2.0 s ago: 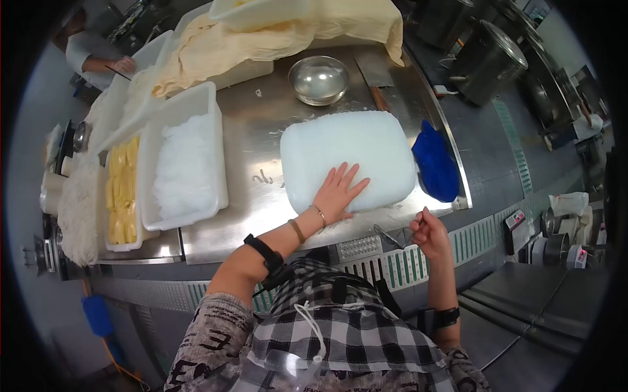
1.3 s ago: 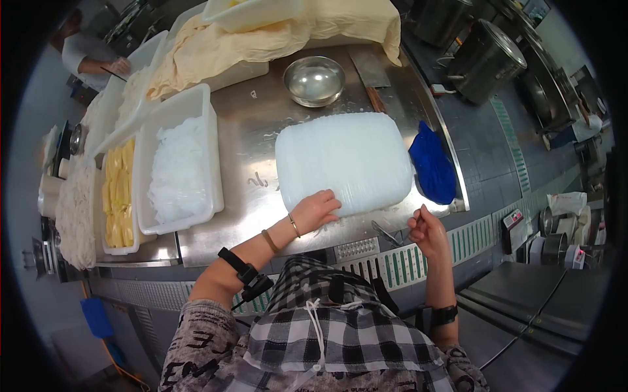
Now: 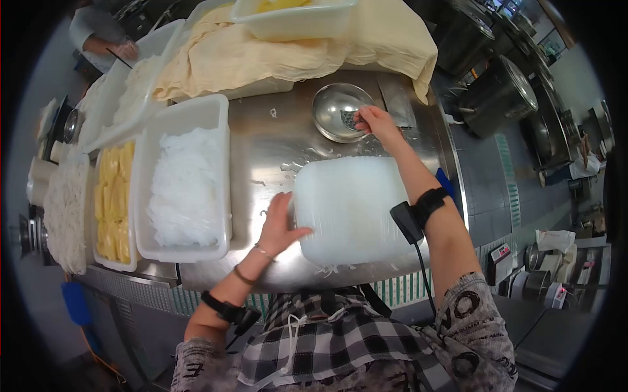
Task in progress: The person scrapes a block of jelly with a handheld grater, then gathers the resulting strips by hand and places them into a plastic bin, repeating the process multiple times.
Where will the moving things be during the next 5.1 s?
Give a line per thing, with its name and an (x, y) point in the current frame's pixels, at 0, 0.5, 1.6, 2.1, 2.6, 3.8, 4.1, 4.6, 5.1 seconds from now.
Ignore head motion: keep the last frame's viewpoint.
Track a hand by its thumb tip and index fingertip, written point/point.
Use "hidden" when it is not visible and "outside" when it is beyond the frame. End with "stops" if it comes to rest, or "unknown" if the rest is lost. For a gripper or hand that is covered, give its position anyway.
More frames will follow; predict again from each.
perforated metal grater: (350, 119) (363, 129) (363, 222) (370, 264) (368, 279) (405, 284) (401, 276) (387, 169) (379, 155)
bunch of white jelly strips: hidden hidden (370, 220) (370, 220) (370, 220) (378, 165) (222, 154) hidden hidden
left hand: (308, 231)/(289, 194) (299, 173)/(296, 170) (349, 282)/(359, 278) (335, 274)/(347, 267) (343, 274)/(362, 254) (353, 96)/(359, 96) (146, 112)/(157, 105) (208, 209)/(200, 192) (218, 199)/(209, 169)
right hand: (362, 108)/(356, 115) (389, 107)/(380, 120) (377, 218)/(371, 227) (379, 275)/(372, 276) (364, 302)/(366, 300) (416, 300)/(407, 300) (416, 290)/(407, 290) (403, 159)/(395, 169) (391, 134)/(385, 146)

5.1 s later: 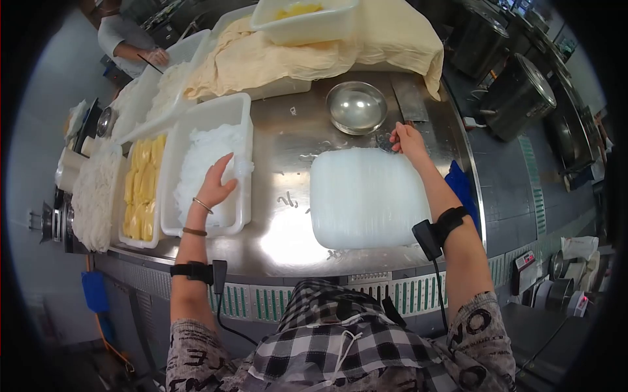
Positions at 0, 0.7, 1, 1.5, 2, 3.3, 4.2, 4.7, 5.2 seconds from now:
perforated metal grater: (388, 142) (383, 142) (380, 137) (384, 161) (392, 204) (411, 271) (426, 265) (422, 171) (396, 145)
bunch of white jelly strips: hidden hidden hidden hidden (393, 176) (400, 218) (293, 113) hidden hidden
left hand: (237, 180)/(231, 153) (222, 206)/(230, 199) (234, 203)/(237, 191) (208, 189)/(205, 181) (257, 205)/(255, 190) (397, 233)/(416, 216) (247, 58)/(262, 54) (163, 184)/(155, 182) (216, 192)/(210, 165)
right hand: (397, 122)/(393, 134) (396, 122)/(392, 134) (389, 119)/(385, 131) (397, 149)/(392, 161) (405, 201)/(399, 211) (404, 300)/(406, 297) (429, 291)/(424, 288) (437, 170)/(431, 176) (409, 130)/(405, 141)

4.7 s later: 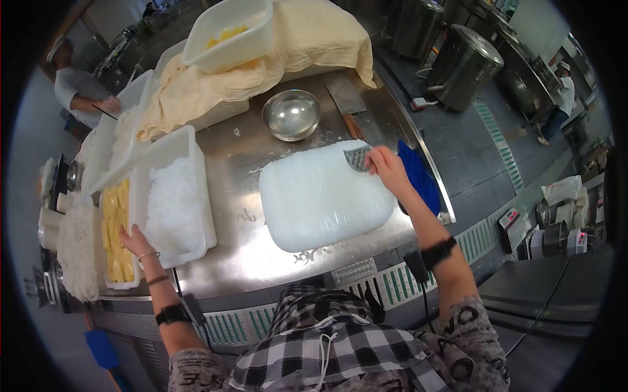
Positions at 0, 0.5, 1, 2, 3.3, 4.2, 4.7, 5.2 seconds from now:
perforated metal grater: (358, 158) (331, 140) (344, 141) (356, 178) (398, 255) (402, 252) (379, 238) (430, 239)
bunch of white jelly strips: hidden hidden hidden (350, 160) (385, 203) (299, 141) (156, 225) hidden
left hand: (133, 224)/(125, 224) (180, 222)/(169, 198) (167, 230)/(168, 212) (332, 190)/(337, 177) (380, 226)/(397, 209) (279, 96)/(286, 103) (137, 200)/(134, 203) (381, 221)/(392, 187)
right hand: (372, 152)/(369, 159) (339, 122)/(339, 134) (352, 122)/(350, 133) (365, 175)/(363, 186) (397, 284)/(399, 281) (408, 281)/(405, 279) (394, 266)/(388, 266) (439, 262)/(432, 259)

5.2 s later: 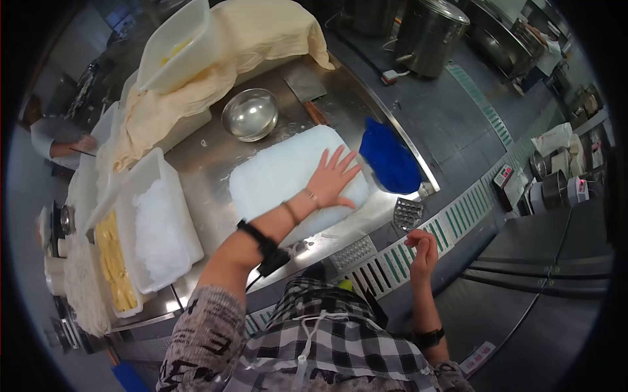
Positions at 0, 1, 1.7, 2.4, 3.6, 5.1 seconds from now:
perforated metal grater: (408, 215) (338, 139) (325, 133) (364, 186) (401, 216) (282, 129)
bunch of white jelly strips: hidden hidden hidden (343, 156) (337, 128) hidden
left hand: (355, 205)/(359, 167) (115, 192)/(119, 190) (145, 217)/(138, 210) (363, 175)/(365, 166) (340, 115)/(345, 128) (160, 202)/(155, 195)
right hand: (423, 238)/(414, 235) (355, 134)/(351, 144) (335, 116)/(335, 130) (380, 192)/(375, 198) (417, 237)/(411, 237) (286, 110)/(288, 122)

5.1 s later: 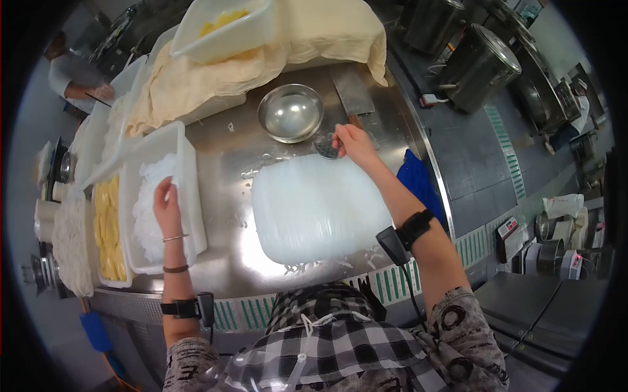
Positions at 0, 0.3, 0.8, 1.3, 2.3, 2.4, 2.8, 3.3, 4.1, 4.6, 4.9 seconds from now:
perforated metal grater: (327, 145) (291, 155) (288, 176) (300, 224) (332, 283) (343, 288) (377, 287) (359, 269) (269, 191) (246, 181) (246, 202)
bunch of white jelly strips: hidden hidden hidden (302, 210) (302, 210) (302, 210) (316, 231) (252, 147) hidden hidden hidden
left hand: (173, 188)/(169, 178) (239, 211)/(240, 202) (297, 274)/(305, 270) (302, 277)/(310, 269) (314, 265)/(326, 234) (321, 262)/(329, 229) (324, 232)/(320, 217) (233, 110)/(243, 112) (128, 234)/(123, 230) (239, 220)/(250, 219) (238, 205)/(254, 208)
right hand: (337, 126)/(335, 139) (298, 132)/(297, 144) (295, 158)/(296, 173) (308, 220)/(307, 228) (338, 309)/(339, 305) (347, 313)/(348, 310) (382, 308)/(378, 308) (373, 288)/(364, 286) (281, 179)/(282, 189) (240, 160)/(247, 173) (246, 190)/(253, 200)

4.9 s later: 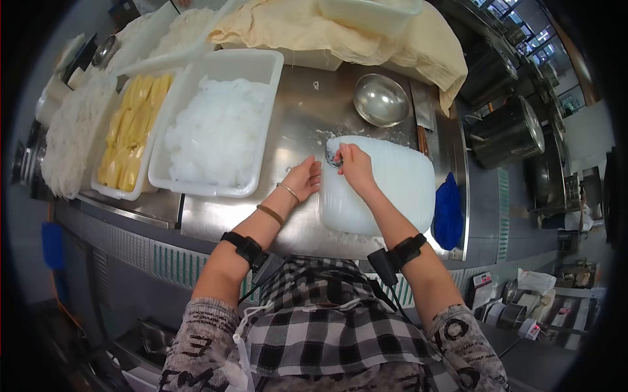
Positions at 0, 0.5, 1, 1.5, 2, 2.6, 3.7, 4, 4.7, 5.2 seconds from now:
perforated metal grater: (334, 155) (334, 190) (335, 219) (351, 243) (377, 238) (380, 233) (371, 225) (376, 208) (383, 102) (433, 152)
bunch of white jelly strips: hidden (339, 177) (339, 177) (353, 179) (347, 163) (342, 161) (218, 119) hidden hidden hidden
left hand: (311, 156)/(322, 166) (316, 152)/(329, 166) (344, 160)/(335, 171) (354, 183)/(325, 167) (325, 167)/(319, 168) (324, 172)/(316, 172) (202, 106)/(203, 114) (202, 125)/(185, 125) (183, 163)/(177, 148) (205, 124)/(205, 112)
right hand: (343, 144)/(339, 156) (340, 191)/(335, 198) (331, 246)/(333, 244) (349, 279)/(352, 273) (371, 269)/(375, 264) (376, 263)/(380, 259) (376, 254)/(375, 250) (383, 236)/(382, 234) (405, 88)/(395, 96) (449, 138)/(442, 147)

